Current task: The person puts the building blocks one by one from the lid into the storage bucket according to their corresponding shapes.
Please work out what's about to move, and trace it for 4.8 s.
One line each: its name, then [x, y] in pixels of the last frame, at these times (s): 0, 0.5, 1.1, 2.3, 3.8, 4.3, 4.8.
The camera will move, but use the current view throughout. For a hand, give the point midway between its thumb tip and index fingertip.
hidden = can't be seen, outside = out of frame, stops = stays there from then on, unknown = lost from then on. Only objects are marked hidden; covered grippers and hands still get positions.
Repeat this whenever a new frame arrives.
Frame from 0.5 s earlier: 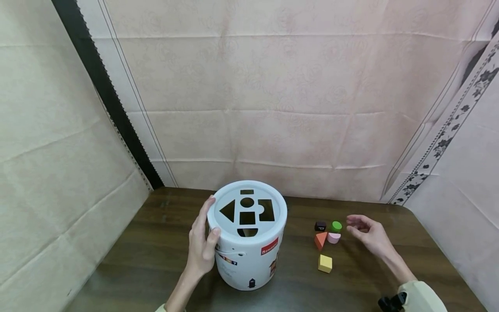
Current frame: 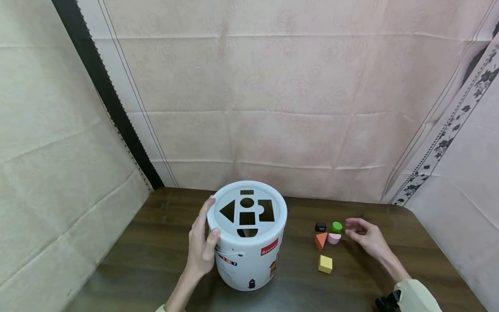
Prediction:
green cylinder block: [337, 227] [337, 227] [336, 227] [337, 225] [318, 207] [308, 200] [297, 195]
right hand: [344, 226] [340, 226] [338, 226] [336, 225] [318, 207] [308, 200] [296, 195]

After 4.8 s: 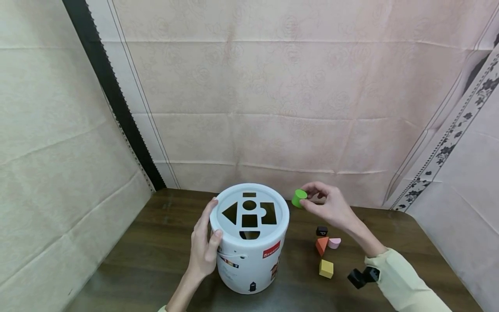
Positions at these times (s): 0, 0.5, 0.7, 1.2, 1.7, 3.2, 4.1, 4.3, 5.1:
green cylinder block: [299, 198] [286, 196] [279, 196] [266, 198] [258, 198] hidden hidden hidden hidden
right hand: [299, 198] [285, 196] [279, 196] [265, 197] [257, 197] [274, 191] [335, 220] [341, 227] [341, 240]

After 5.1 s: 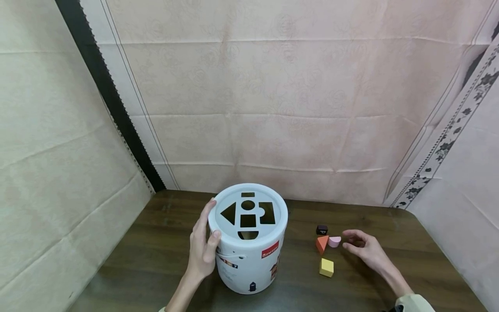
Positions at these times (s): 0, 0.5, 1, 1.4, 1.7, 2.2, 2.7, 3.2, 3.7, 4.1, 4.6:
pink semicircle block: [334, 242] [334, 242] [334, 242] [335, 243] [335, 239] [331, 230] [323, 223] [316, 217] [303, 214] [288, 214] [268, 218]
right hand: [341, 239] [337, 240] [334, 242] [334, 243] [335, 240] [332, 231] [324, 223] [318, 217] [304, 214] [290, 214] [270, 217]

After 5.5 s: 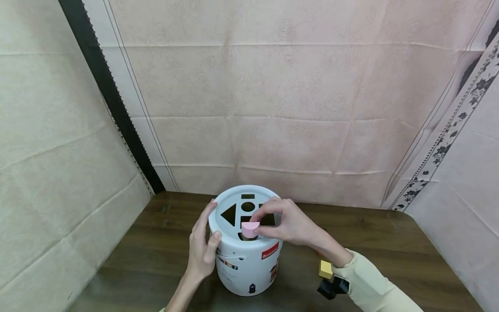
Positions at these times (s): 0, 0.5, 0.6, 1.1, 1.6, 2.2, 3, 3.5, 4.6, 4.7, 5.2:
yellow cube block: [326, 270] [326, 270] [326, 270] [326, 270] [326, 270] [326, 270] [326, 269] [326, 269] [324, 255] [323, 252] [318, 238]
right hand: [252, 229] [249, 232] [250, 230] [286, 212] [320, 229] [329, 263] [327, 270] [328, 270] [328, 255] [327, 253] [323, 238]

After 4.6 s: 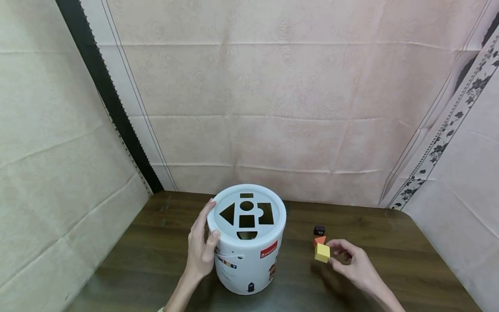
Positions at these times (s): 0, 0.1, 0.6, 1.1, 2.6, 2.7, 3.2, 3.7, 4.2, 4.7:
yellow cube block: [322, 253] [321, 250] [316, 236] [306, 219] [264, 211] [262, 211] [251, 215] [247, 217] hidden hidden
right hand: [326, 254] [325, 251] [321, 237] [311, 220] [269, 210] [267, 210] [255, 214] [251, 216] [273, 200] [317, 210]

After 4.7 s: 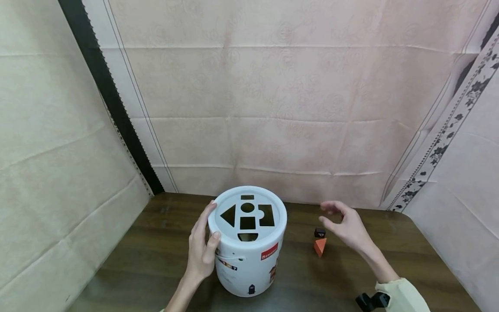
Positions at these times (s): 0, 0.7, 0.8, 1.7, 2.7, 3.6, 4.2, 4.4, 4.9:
orange triangular block: [320, 246] [320, 246] [320, 246] [320, 245] [312, 223] [291, 204] [259, 203] [247, 204] [230, 208]
right hand: [318, 212] [325, 240] [324, 243] [321, 246] [314, 223] [295, 203] [263, 203] [251, 204] [232, 210]

